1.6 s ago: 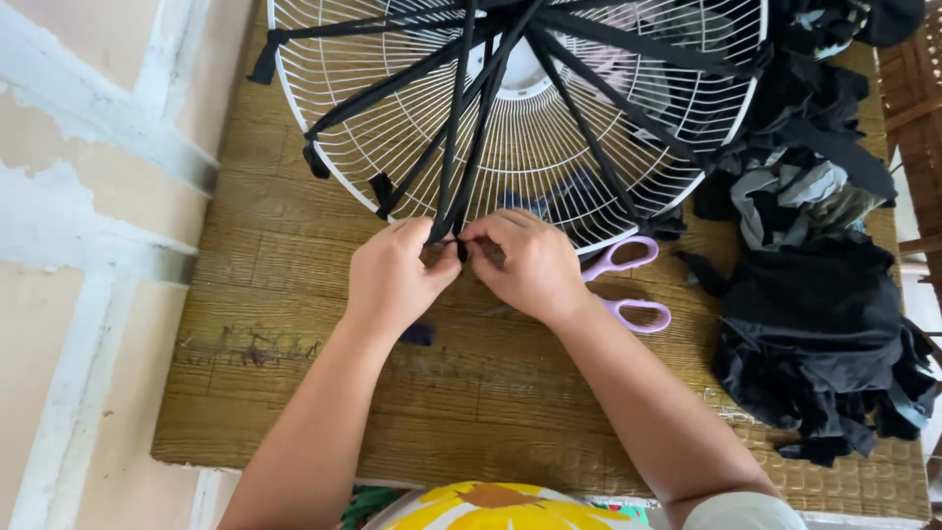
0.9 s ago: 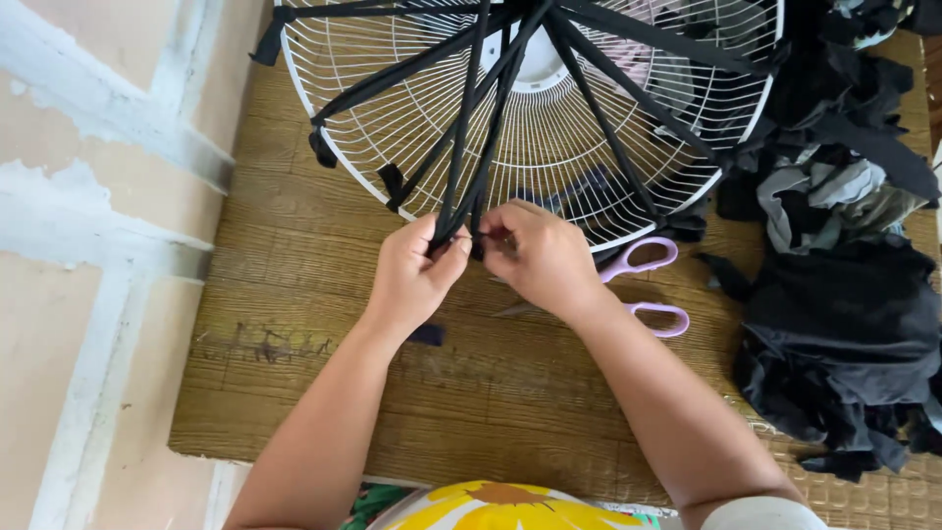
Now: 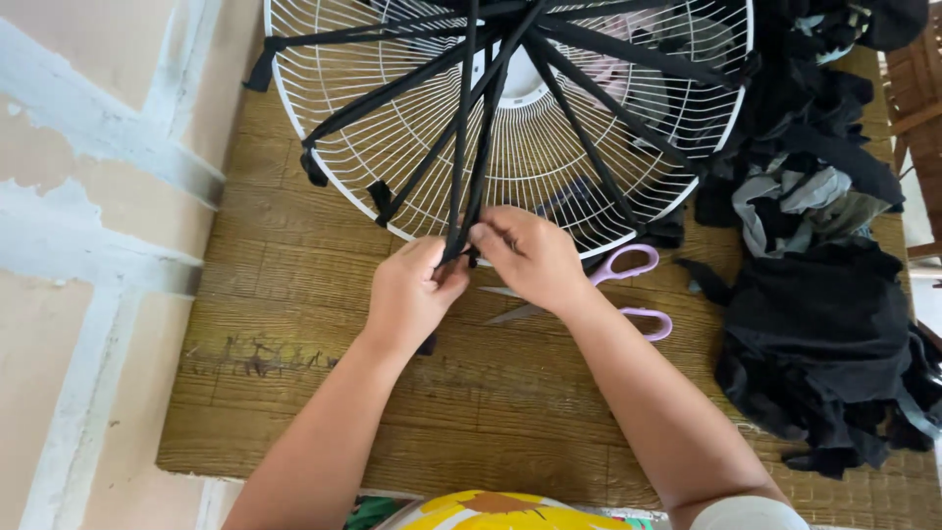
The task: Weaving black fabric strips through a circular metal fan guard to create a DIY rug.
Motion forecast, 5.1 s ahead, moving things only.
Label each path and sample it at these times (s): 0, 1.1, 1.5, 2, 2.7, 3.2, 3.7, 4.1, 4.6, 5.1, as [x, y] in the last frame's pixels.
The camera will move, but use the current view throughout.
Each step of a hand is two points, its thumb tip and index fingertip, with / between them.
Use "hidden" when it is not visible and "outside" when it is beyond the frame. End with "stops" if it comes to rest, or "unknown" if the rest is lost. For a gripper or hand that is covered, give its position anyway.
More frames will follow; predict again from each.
white circular wire fan guard: [509, 74] [506, 65] [515, 80] [521, 80] [511, 85] [519, 88] [527, 86] [523, 88] [518, 84] [533, 83]
long black fabric strip: [464, 155] [522, 144] [492, 140] [528, 149] [515, 141] [519, 146] [532, 138] [529, 141] [525, 159] [534, 169]
left hand: [464, 262]/[458, 247] [513, 261]/[503, 273] [496, 218]/[487, 245] [530, 250]/[514, 259] [522, 245]/[519, 244] [506, 231]/[517, 212] [526, 250]/[525, 233] [491, 228]/[492, 224] [488, 232]/[485, 195] [429, 212]/[441, 204]
right hand: [482, 231]/[482, 224] [547, 192]/[541, 210] [567, 190]/[565, 192] [533, 246]/[534, 238] [523, 206]/[515, 220] [526, 213]/[532, 207] [530, 202]/[512, 219] [525, 207]/[533, 213] [530, 243]/[509, 258] [527, 280]/[515, 289]

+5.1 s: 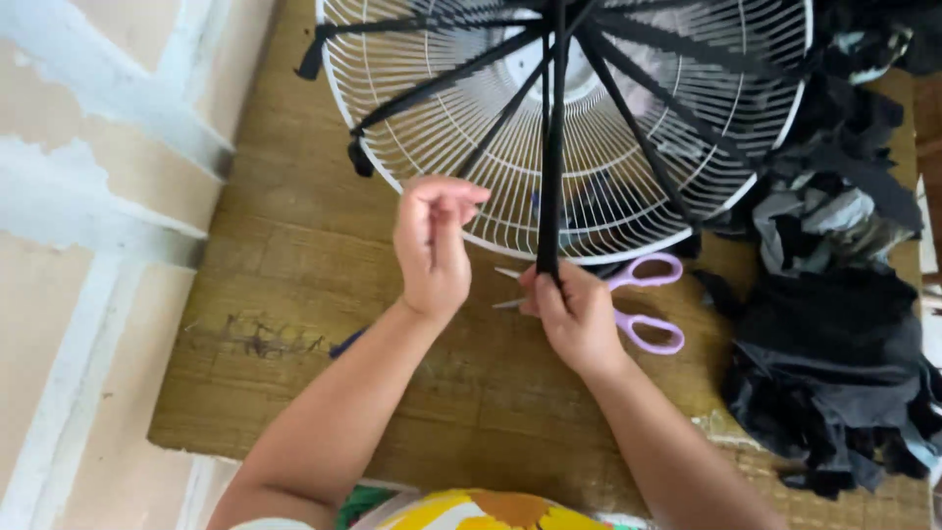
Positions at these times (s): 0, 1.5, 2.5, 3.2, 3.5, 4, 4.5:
white circular wire fan guard: [559, 74] [539, 74] [544, 69] [544, 75] [549, 75] [554, 73] [553, 66]
long black fabric strip: [552, 162] [526, 163] [522, 135] [514, 135] [512, 134] [510, 134] [493, 131]
left hand: [446, 197]/[459, 190] [502, 266]/[531, 256] [505, 244]/[502, 240] [485, 253]/[490, 238] [484, 253]/[488, 233] [492, 227]/[476, 188] [485, 224]/[458, 196]
right hand: [536, 275]/[524, 283] [513, 286]/[521, 274] [523, 233]/[515, 223] [500, 246]/[507, 236] [504, 233]/[507, 228] [512, 218]/[500, 208] [510, 227]/[500, 221]

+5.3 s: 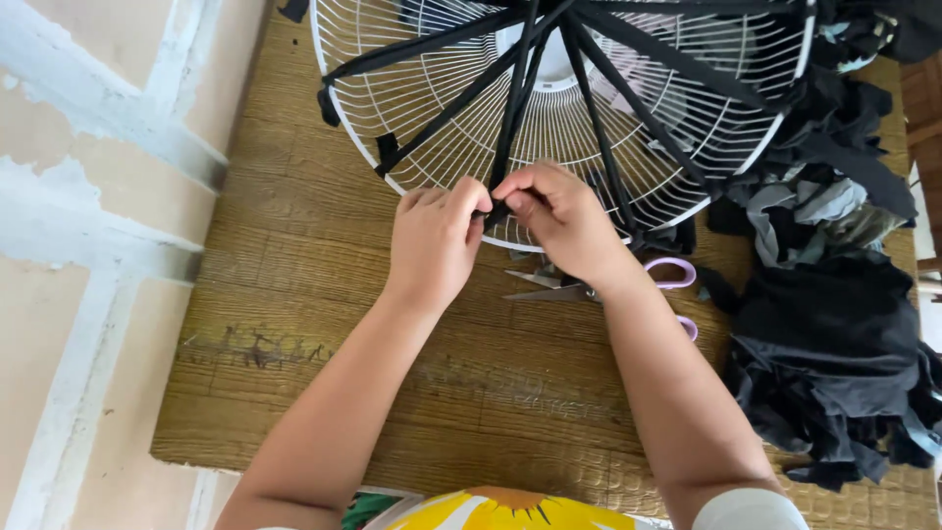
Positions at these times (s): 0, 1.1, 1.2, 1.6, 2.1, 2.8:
long black fabric strip: [511, 118] [529, 114] [522, 114] [508, 124] [533, 123] [524, 126]
left hand: [476, 213]/[482, 202] [497, 221]/[506, 206] [498, 222]/[506, 209] [484, 218]/[484, 201] [484, 217]/[488, 203] [485, 216]/[473, 214]
right hand: [513, 198]/[503, 194] [496, 185]/[491, 173] [493, 182]/[484, 177] [528, 175]/[517, 173] [522, 179]/[513, 184] [508, 214]/[494, 195]

